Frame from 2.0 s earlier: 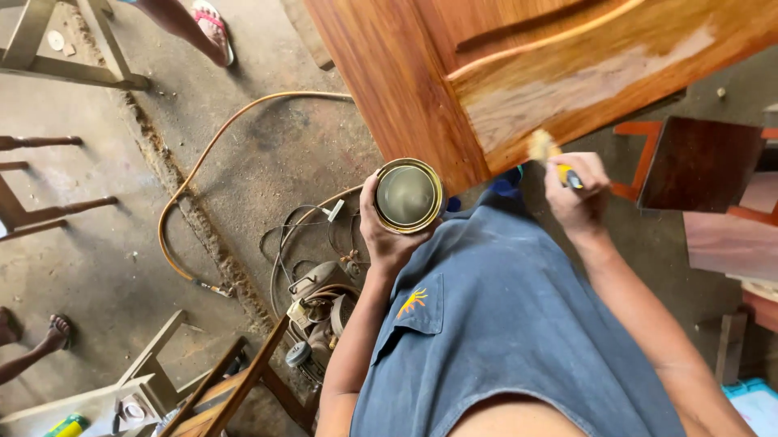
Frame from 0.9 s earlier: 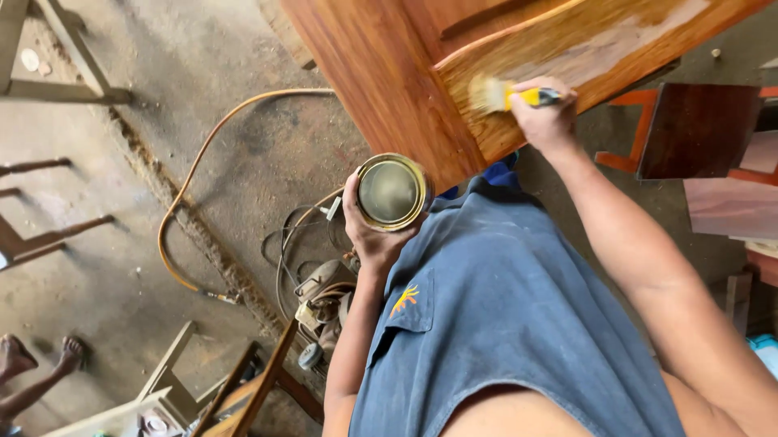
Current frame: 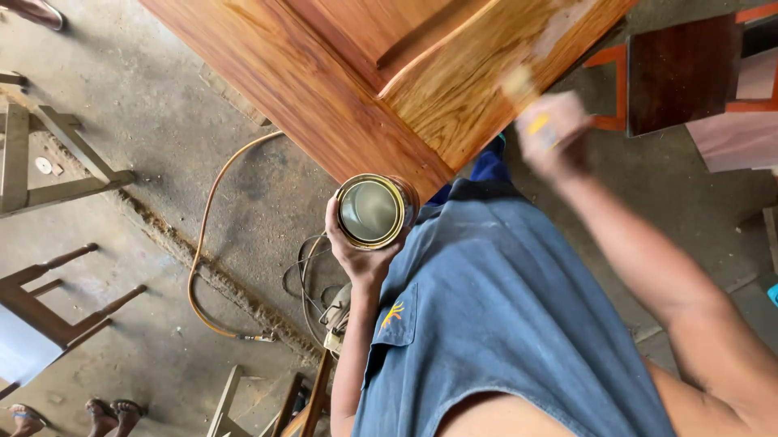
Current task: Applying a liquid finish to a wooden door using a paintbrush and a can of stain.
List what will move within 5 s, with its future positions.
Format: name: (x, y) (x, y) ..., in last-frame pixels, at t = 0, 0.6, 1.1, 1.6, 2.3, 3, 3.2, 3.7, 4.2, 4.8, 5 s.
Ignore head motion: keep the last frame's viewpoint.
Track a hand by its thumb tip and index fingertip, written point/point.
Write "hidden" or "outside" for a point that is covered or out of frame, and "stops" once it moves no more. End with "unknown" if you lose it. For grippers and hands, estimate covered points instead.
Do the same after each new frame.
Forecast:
open metal can of stain: (373, 211) (374, 204) (387, 189) (450, 157) (462, 142) (444, 165) (451, 174) (425, 193) (459, 179) (498, 169) (513, 162)
yellow-handled paintbrush: (532, 112) (479, 125) (524, 88) (466, 145) (642, 64) outside outside (568, 8) (565, 21) (510, 157) (521, 154)
left hand: (406, 233)/(332, 203) (408, 225)/(332, 195) (420, 209)/(349, 180) (477, 189)/(417, 135) (489, 175)/(426, 120) (481, 181)/(393, 164) (490, 182)/(401, 176) (465, 203)/(383, 198) (494, 201)/(421, 166) (527, 194)/(469, 144) (537, 188)/(481, 135)
right hand: (478, 177)/(477, 175) (479, 127)/(484, 129) (515, 93)/(521, 89) (458, 151)/(455, 142) (637, 51)/(648, 49) outside outside (557, 31)/(558, 31) (500, 5)/outside (499, 167)/(497, 159) (512, 160)/(507, 150)

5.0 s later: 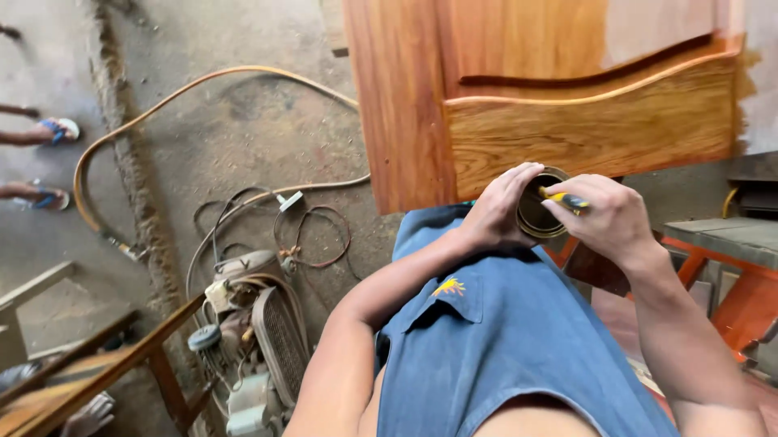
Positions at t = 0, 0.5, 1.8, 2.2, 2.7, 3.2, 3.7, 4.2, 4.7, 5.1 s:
open metal can of stain: (543, 204) (566, 192) outside outside outside outside outside outside outside outside
yellow-handled paintbrush: (562, 198) (655, 199) outside outside outside outside outside outside outside outside
left hand: (543, 236)/(538, 168) (557, 234)/(560, 159) outside outside outside outside outside/(745, 181) outside/(757, 184) outside/(776, 186) outside
right hand: (551, 198)/(554, 189) (649, 186)/(665, 193) outside outside outside outside outside outside outside outside

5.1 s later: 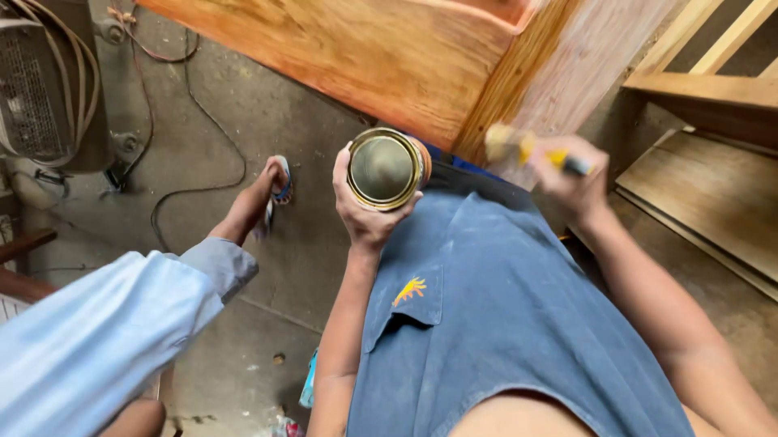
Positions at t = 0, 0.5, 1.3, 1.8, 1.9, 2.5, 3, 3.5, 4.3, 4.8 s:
open metal can of stain: (387, 169) (403, 168) (431, 165) (437, 165) (438, 168) (438, 168) (450, 170) (447, 182) (490, 165) (668, 156)
yellow-handled paintbrush: (539, 152) (517, 204) (550, 220) (605, 176) (662, 121) (575, 215) (601, 146) (612, 75) (621, 111) (712, 165)
left hand: (420, 194)/(345, 153) (436, 195)/(362, 148) (461, 194)/(393, 142) (464, 198)/(396, 144) (465, 199)/(397, 145) (468, 194)/(400, 141) (479, 202)/(412, 146) (479, 211)/(407, 162) (528, 194)/(451, 146) (714, 189)/(623, 137)
right hand: (529, 160)/(532, 153) (525, 207)/(519, 202) (555, 222)/(555, 216) (594, 180)/(603, 176) (647, 123)/(654, 120) (570, 214)/(571, 208) (605, 140)/(605, 135) (605, 84)/(609, 81) (614, 114)/(616, 110) (691, 174)/(684, 167)

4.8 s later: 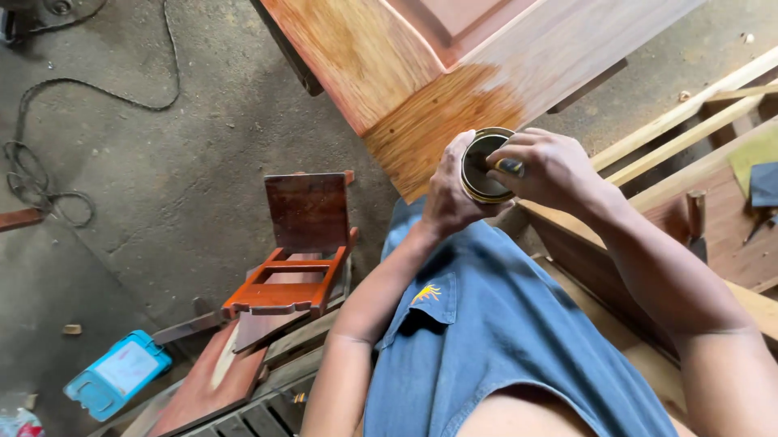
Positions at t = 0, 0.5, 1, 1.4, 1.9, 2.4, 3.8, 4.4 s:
open metal can of stain: (489, 166) (508, 108) (519, 53) outside outside outside (535, 4) (525, 12)
yellow-handled paintbrush: (504, 165) (582, 73) (581, 21) outside outside outside outside outside
left hand: (509, 207)/(467, 137) (530, 149)/(481, 81) (545, 91)/(490, 31) (574, 5)/outside (597, 10)/outside (596, 5)/outside (577, 14)/(483, 11) (566, 20)/(473, 22)
right hand: (492, 168)/(489, 160) (564, 68)/(579, 63) (597, 28)/(569, 36) outside outside outside outside outside

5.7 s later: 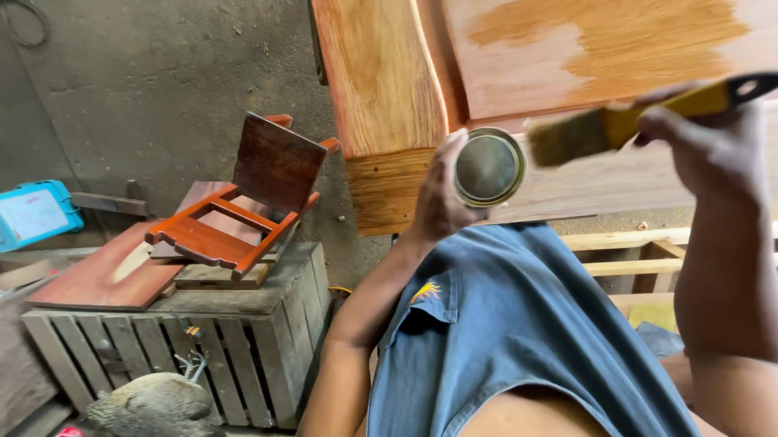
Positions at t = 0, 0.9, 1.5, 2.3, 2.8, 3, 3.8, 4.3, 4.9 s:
open metal can of stain: (487, 168) (521, 169) (431, 188) (409, 203) (392, 203) (391, 200) (381, 207) (375, 210) (387, 208)
yellow-handled paintbrush: (638, 119) (593, 208) (558, 116) (498, 125) (532, 98) (479, 133) (456, 74) (463, 24) (492, 29)
left hand: (502, 208)/(462, 139) (530, 210)/(499, 138) (459, 213)/(396, 165) (437, 231)/(365, 184) (422, 227)/(349, 186) (422, 226)/(349, 185) (414, 234)/(335, 194) (409, 236)/(330, 198) (420, 236)/(340, 196)
right hand: (643, 113)/(645, 100) (586, 215)/(579, 204) (560, 117)/(569, 111) (503, 138)/(498, 133) (523, 109)/(520, 101) (484, 141)/(476, 131) (464, 78)/(450, 74) (449, 15)/(453, 20) (502, 26)/(499, 19)

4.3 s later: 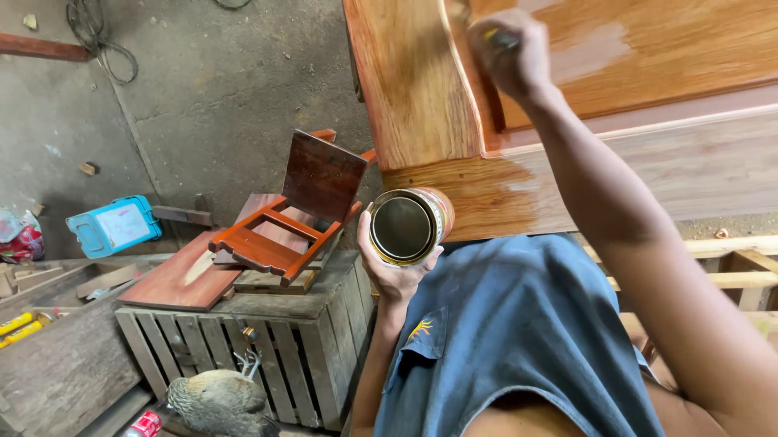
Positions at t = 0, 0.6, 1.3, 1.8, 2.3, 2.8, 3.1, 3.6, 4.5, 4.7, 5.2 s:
open metal can of stain: (407, 225) (419, 223) (432, 217) (456, 217) (535, 192) (576, 193) (567, 191) (476, 223) (477, 228) (478, 223) (472, 228)
yellow-handled paintbrush: (496, 38) (526, 40) (554, 68) (537, 96) (680, 153) (676, 196) (740, 167) (672, 85) (699, 109) (705, 114) (714, 150)
left hand: (440, 250)/(366, 214) (451, 251)/(374, 212) (463, 245)/(391, 204) (487, 246)/(415, 197) (549, 233)/(509, 162) (588, 234)/(553, 161) (580, 228)/(540, 160) (507, 248)/(441, 203) (509, 257)/(440, 208) stops
right hand: (482, 30)/(485, 35) (537, 36)/(533, 30) (548, 74)/(550, 69) (550, 94)/(543, 91) (676, 150)/(682, 138) (654, 187)/(671, 185) (731, 151)/(743, 151) (654, 93)/(654, 92) unknown

